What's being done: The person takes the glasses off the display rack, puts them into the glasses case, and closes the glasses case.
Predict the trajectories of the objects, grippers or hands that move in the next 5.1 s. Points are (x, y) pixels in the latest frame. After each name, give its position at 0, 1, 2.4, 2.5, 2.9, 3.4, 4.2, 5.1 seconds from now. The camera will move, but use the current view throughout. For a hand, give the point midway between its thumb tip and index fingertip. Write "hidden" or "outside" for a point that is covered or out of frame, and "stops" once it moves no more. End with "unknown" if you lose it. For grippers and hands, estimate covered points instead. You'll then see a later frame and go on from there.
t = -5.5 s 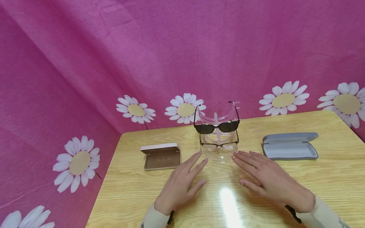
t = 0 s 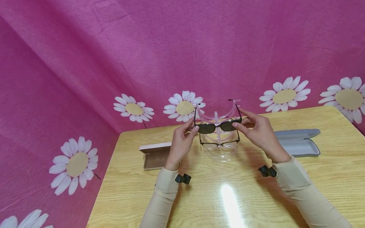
black sunglasses: (218, 127) (217, 132) (219, 149) (220, 151) (219, 155) (212, 152) (196, 147) (189, 148)
left hand: (198, 121) (196, 124) (196, 140) (195, 141) (193, 145) (187, 144) (173, 142) (170, 141)
right hand: (235, 116) (235, 121) (241, 137) (241, 138) (242, 143) (234, 139) (216, 131) (207, 135)

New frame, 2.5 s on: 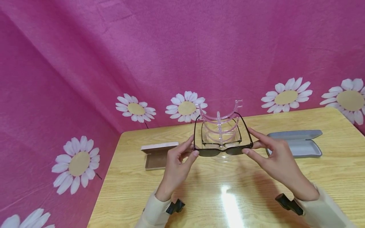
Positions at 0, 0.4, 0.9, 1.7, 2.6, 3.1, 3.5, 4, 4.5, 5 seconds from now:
black sunglasses: (223, 151) (223, 155) (215, 152) (199, 147) (192, 147) (190, 148) (189, 148) (188, 149) (185, 150) (182, 150)
left hand: (198, 141) (196, 145) (190, 144) (176, 142) (172, 141) (170, 141) (170, 141) (170, 141) (168, 144) (165, 145)
right hand: (244, 138) (245, 143) (238, 139) (219, 131) (209, 135) (208, 141) (208, 140) (207, 141) (203, 143) (199, 144)

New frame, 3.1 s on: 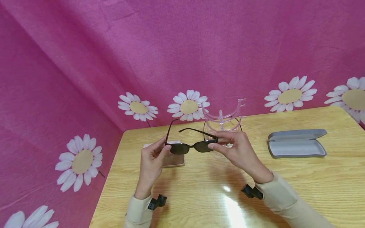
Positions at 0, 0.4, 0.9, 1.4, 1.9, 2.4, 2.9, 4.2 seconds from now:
black sunglasses: (192, 147) (191, 147) (190, 148) (187, 149) (184, 149) (182, 150) (177, 151) (166, 155)
left hand: (172, 140) (172, 139) (172, 140) (170, 143) (167, 144) (167, 145) (163, 147) (153, 151)
right hand: (210, 140) (210, 139) (209, 140) (205, 142) (201, 143) (199, 142) (195, 143) (184, 148)

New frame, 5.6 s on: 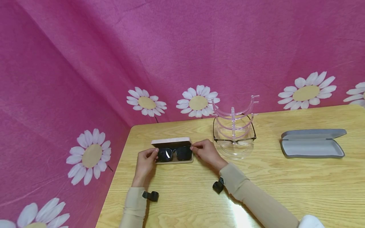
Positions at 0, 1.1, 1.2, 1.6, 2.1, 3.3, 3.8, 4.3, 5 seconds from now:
left hand: (162, 148) (161, 150) (162, 150) (162, 150) (162, 150) (156, 144) (158, 141) (159, 144) (158, 148)

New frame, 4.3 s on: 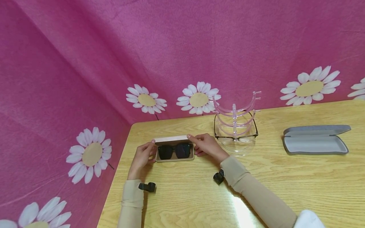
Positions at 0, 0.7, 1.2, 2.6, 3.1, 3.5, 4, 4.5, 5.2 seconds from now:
left hand: (160, 141) (159, 146) (160, 151) (155, 143) (171, 140) (191, 139) (207, 137) (214, 132) (215, 131)
right hand: (191, 138) (192, 142) (193, 146) (196, 146) (217, 148) (236, 148) (258, 141) (257, 129) (254, 128)

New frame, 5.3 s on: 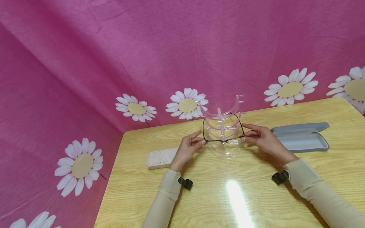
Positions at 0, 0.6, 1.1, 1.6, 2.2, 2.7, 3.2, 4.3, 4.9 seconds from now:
thin-framed clear eyeglasses: (224, 142) (224, 143) (226, 145) (229, 153) (237, 164) (245, 171) (248, 171) (254, 165) (262, 159)
left hand: (204, 135) (206, 135) (206, 137) (207, 144) (213, 153) (220, 158) (223, 159) (231, 152) (241, 152)
right hand: (241, 130) (241, 130) (243, 132) (246, 138) (256, 147) (264, 154) (267, 159) (273, 158) (280, 151)

